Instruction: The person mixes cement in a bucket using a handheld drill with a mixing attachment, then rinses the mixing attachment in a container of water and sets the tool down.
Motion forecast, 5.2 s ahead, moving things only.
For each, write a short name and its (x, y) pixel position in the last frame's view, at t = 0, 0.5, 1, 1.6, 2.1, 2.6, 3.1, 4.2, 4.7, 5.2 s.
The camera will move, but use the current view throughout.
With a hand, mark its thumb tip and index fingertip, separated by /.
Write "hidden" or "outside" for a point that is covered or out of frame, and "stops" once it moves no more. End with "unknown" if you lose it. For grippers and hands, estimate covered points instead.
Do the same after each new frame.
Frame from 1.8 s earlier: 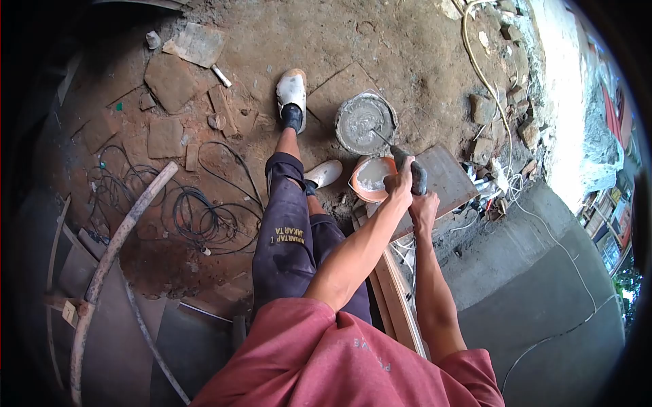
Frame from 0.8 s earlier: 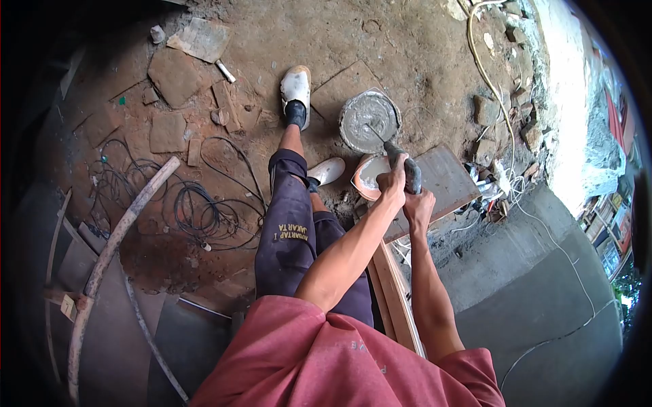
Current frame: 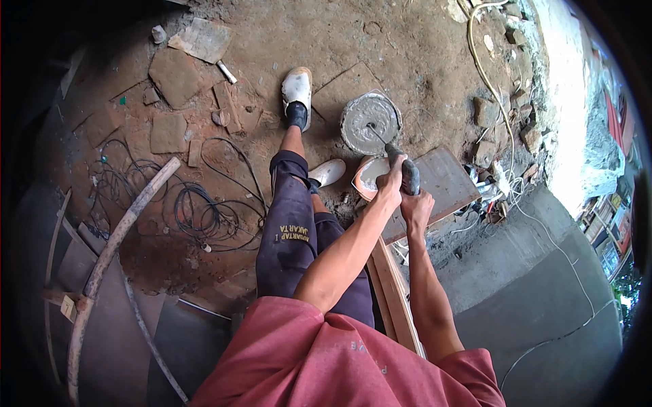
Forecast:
left hand: (402, 152)/(405, 162) (388, 154)/(404, 165) (314, 199)/(273, 168) (314, 185)/(281, 158) (309, 185)/(277, 158) (315, 183)/(283, 159) unknown

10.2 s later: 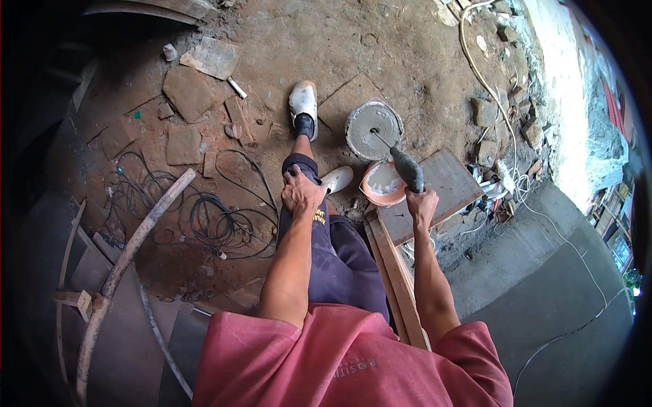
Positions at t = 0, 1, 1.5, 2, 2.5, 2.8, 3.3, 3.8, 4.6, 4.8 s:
right hand: (410, 185)/(416, 187) (413, 180)/(419, 183) (415, 185)/(422, 190) (407, 189)/(415, 193) (401, 182)/(410, 185) (406, 177)/(415, 182) (405, 183)/(414, 187) (398, 182)/(408, 185) (407, 172)/(417, 177) (413, 170)/(422, 177)

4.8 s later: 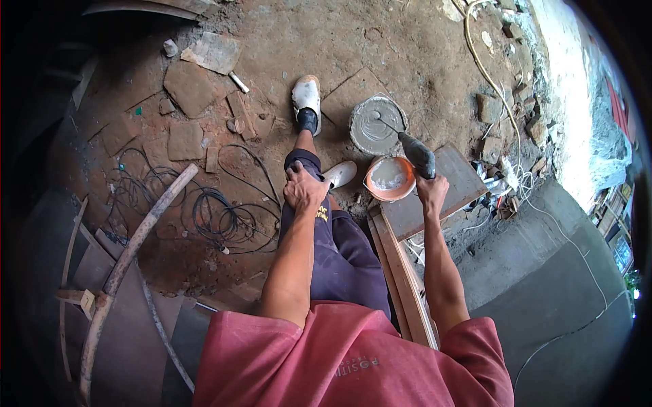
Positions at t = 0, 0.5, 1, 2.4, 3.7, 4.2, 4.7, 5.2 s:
grey electric drill with mixing paddle: (416, 152) (416, 162) (411, 165) (406, 152) (420, 178) (412, 239) (367, 236) (354, 242)
left hand: (327, 178)/(296, 161) (326, 177)/(296, 160) (327, 178)/(296, 161) (325, 177)/(295, 161) (326, 179)/(295, 161) (373, 202)/(361, 203) (373, 246)/(364, 234) (361, 257)/(356, 244)
right hand: (417, 167)/(426, 174) (415, 178)/(425, 185) (410, 183)/(420, 189) (406, 169)/(417, 175) (420, 197)/(428, 202) (406, 258)/(410, 259) (356, 262)/(368, 253) (344, 267)/(358, 257)

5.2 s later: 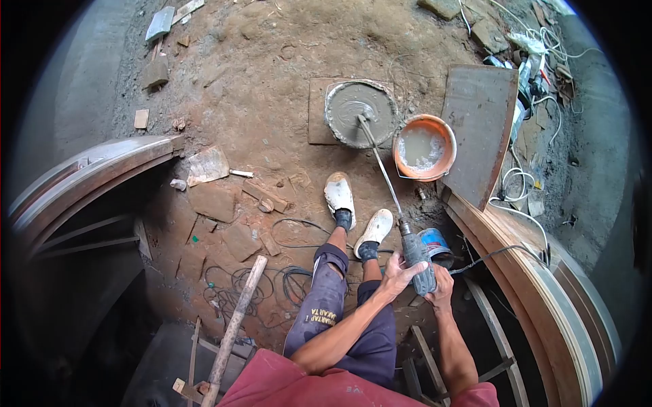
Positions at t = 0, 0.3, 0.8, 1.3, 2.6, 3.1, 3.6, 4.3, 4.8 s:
grey electric drill with mixing paddle: (413, 249) (412, 252) (414, 243) (414, 236) (426, 237) stops
left hand: (425, 263)/(416, 250) (425, 262)/(416, 253) (429, 254)/(416, 248) (428, 247)/(412, 239) (314, 168)/(360, 172) (303, 175)/(330, 185) (317, 170)/(348, 176) (324, 161)/(361, 169) (324, 165)/(363, 171)
right hand: (417, 284)/(430, 262) (421, 286)/(429, 265) (424, 280)/(429, 262) (421, 273)/(426, 255) (422, 268)/(439, 227) (424, 264)/(442, 227) (422, 260)/(439, 225) stops

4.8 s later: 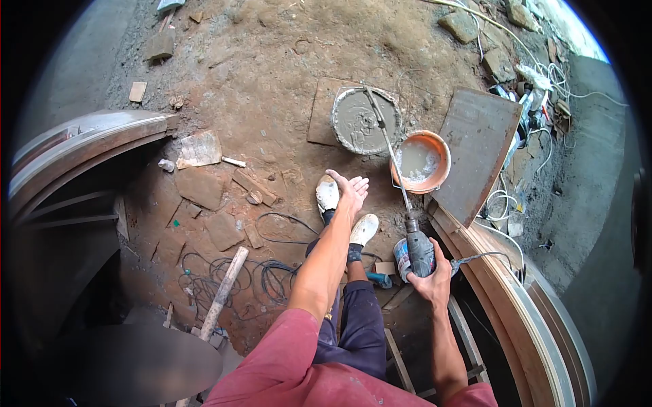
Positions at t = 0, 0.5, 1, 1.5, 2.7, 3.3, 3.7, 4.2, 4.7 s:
grey electric drill with mixing paddle: (418, 245) (428, 243) (440, 231) (445, 231) (423, 243) (422, 237) (428, 234) (428, 239) (457, 218)
left hand: (326, 166)/(360, 176) (332, 164)/(367, 175) (314, 176)/(339, 183) (331, 166)/(373, 177) (337, 160)/(377, 172) (346, 155)/(386, 164) (340, 157)/(377, 167) (311, 177)/(345, 184) (259, 246)/(288, 245)
right hand: (410, 271)/(431, 236) (420, 269)/(429, 235) (441, 261)/(443, 233) (431, 263)/(448, 226) (410, 266)/(439, 236) (410, 259)/(434, 229) (417, 258)/(439, 225) (425, 265)/(435, 235) (460, 218)/(455, 225)

